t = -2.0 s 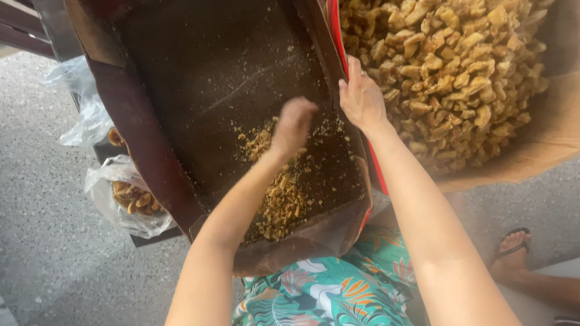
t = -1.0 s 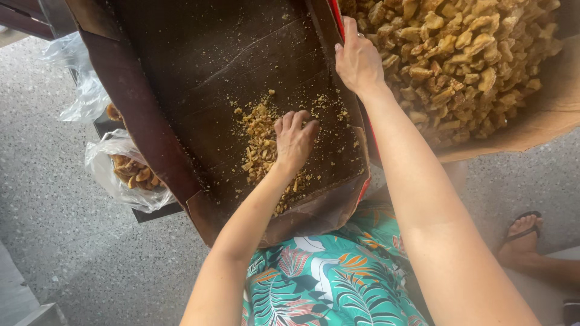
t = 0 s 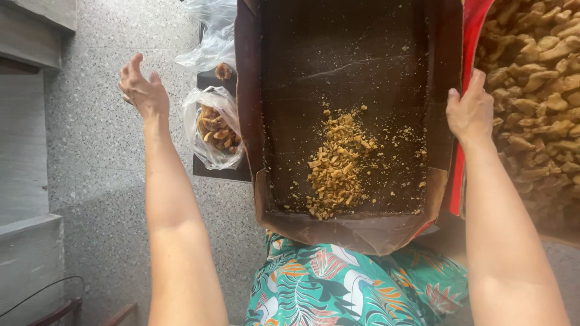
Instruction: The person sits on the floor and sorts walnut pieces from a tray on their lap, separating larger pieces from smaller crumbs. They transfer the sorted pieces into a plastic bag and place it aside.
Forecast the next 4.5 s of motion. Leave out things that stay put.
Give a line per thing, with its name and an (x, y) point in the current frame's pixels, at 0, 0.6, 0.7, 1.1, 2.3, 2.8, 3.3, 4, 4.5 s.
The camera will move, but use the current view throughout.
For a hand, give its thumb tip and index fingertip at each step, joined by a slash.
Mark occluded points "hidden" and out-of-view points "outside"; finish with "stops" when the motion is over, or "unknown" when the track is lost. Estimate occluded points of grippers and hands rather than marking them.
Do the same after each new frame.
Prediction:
dark brown cardboard tray: (344, 104) (342, 110) (342, 108) (342, 109) (337, 111) (337, 112) (337, 113) stops
pile of small walnut pieces and crumbs: (338, 165) (338, 165) (338, 165) (338, 158) (345, 164) (336, 157) (338, 153) (334, 147) (334, 147)
left hand: (156, 71)/(147, 61) (330, 89)/(330, 71) (328, 96)/(332, 80) (322, 132)/(328, 122) (348, 166)/(356, 152) (311, 150)/(318, 136) (323, 159)/(331, 150) (285, 202)/(276, 195) (305, 203)/(288, 204)
right hand: (454, 91)/(471, 70) (457, 86)/(474, 65) (457, 86)/(473, 66) (456, 86)/(476, 66) (453, 88)/(476, 69) (452, 88)/(478, 65) (453, 86)/(469, 76) (453, 84)/(466, 86) (455, 83)/(464, 81)

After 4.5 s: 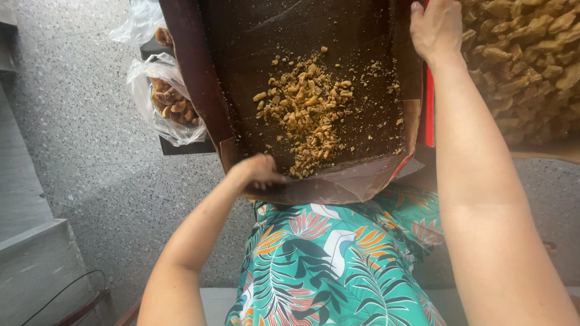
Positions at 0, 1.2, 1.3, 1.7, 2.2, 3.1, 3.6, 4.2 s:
dark brown cardboard tray: (303, 72) hidden hidden hidden hidden (296, 56) stops
left hand: (287, 173)/(271, 178) (328, 170)/(341, 168) (321, 156)/(330, 149) (326, 158)/(332, 148) (332, 165)/(341, 163) (131, 53)/(129, 52) (138, 67)/(143, 60) (135, 62)/(144, 57)

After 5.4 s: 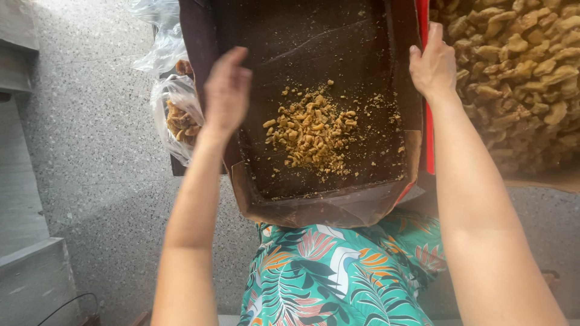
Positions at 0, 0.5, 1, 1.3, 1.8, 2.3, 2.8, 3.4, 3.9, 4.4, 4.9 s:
dark brown cardboard tray: (310, 91) (304, 94) (300, 98) stops
pile of small walnut pieces and crumbs: (312, 129) (320, 134) (320, 134) (315, 134) (323, 128) (325, 131) (315, 134) (318, 133) (322, 134) (317, 129) (325, 131)
left hand: (243, 75)/(232, 53) (330, 158)/(330, 132) (306, 127)/(313, 111) (290, 139)/(281, 104) (313, 132)/(309, 110) (327, 149)/(333, 125) (289, 138)/(284, 107) (309, 132)/(308, 115) (284, 161)/(278, 143) (305, 150)/(302, 146) (315, 142)/(316, 121)
right hand: (415, 48)/(430, 27) (414, 52)/(431, 30) (412, 51)/(432, 28) (411, 51)/(430, 30) (411, 50)/(429, 30) (410, 52)/(430, 29) (380, 76)/(372, 62) (332, 129)/(327, 114) (381, 135)/(378, 104) (353, 166)/(360, 133) (354, 164)/(361, 135)

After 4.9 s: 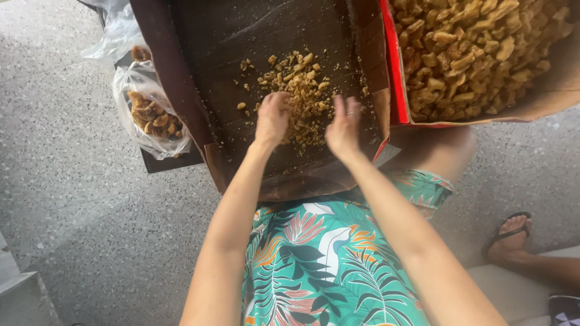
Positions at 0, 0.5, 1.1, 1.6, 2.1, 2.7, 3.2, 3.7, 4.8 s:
pile of small walnut pieces and crumbs: (299, 95) (295, 96) (295, 96) (291, 95) (293, 92) (288, 97) (291, 94) (287, 97) (292, 112)
left hand: (291, 108)/(289, 87) (271, 133)/(261, 111) (282, 141)/(268, 105) (282, 143)/(268, 105) (283, 142)/(268, 104) (281, 137)/(267, 103) (257, 61)/(243, 48) (266, 116)/(265, 114) (297, 148)/(298, 146)
right hand: (333, 126)/(336, 95) (343, 122)/(346, 89) (332, 116)/(345, 88) (328, 77)/(356, 67) (329, 63)/(350, 48) (300, 76)/(304, 56) (317, 43)/(326, 24) (309, 90)/(309, 87) (312, 146)/(314, 143)

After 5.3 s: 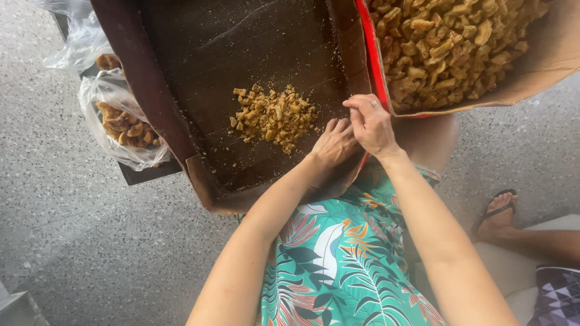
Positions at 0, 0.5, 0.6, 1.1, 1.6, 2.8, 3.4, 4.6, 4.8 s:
left hand: (355, 147)/(361, 135) (346, 147)/(350, 143) (325, 142)/(329, 136) (232, 131)/(235, 134) (243, 180)/(229, 170) (241, 131)/(225, 100) (254, 111)/(256, 92) (262, 106)/(257, 101) (253, 112)/(242, 92)
right hand: (355, 108)/(350, 102) (355, 103)/(350, 99) (355, 102)/(349, 98) (325, 132)/(335, 128) (302, 140)/(312, 136) (298, 135)/(302, 91) (290, 103)/(284, 88) (309, 114)/(304, 98) (321, 109)/(309, 87)

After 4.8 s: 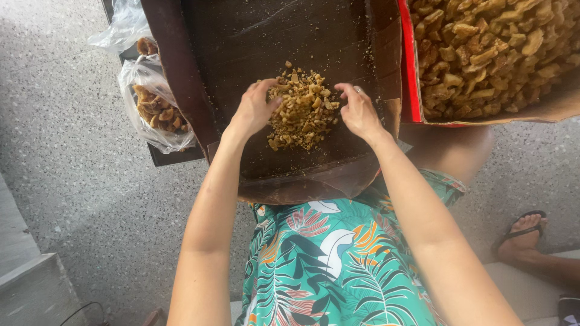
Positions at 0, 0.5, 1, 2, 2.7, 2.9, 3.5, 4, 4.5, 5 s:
empty translucent plastic bag: (121, 26) (121, 26) (121, 26) (121, 26) outside outside (249, 68) (273, 77) (276, 76) (277, 51)
left hand: (281, 104)/(273, 83) (267, 117)/(260, 89) (292, 89)/(291, 73) (186, 46)/(152, 21) unknown
right hand: (349, 108)/(339, 85) (335, 95)/(322, 75) (312, 79)/(293, 69) (328, 95)/(324, 63) (355, 91)/(336, 69) (351, 91)/(337, 68) (263, 111)/(269, 44) (286, 70)/(281, 56) (317, 42)/(307, 40) (326, 63)/(315, 32)

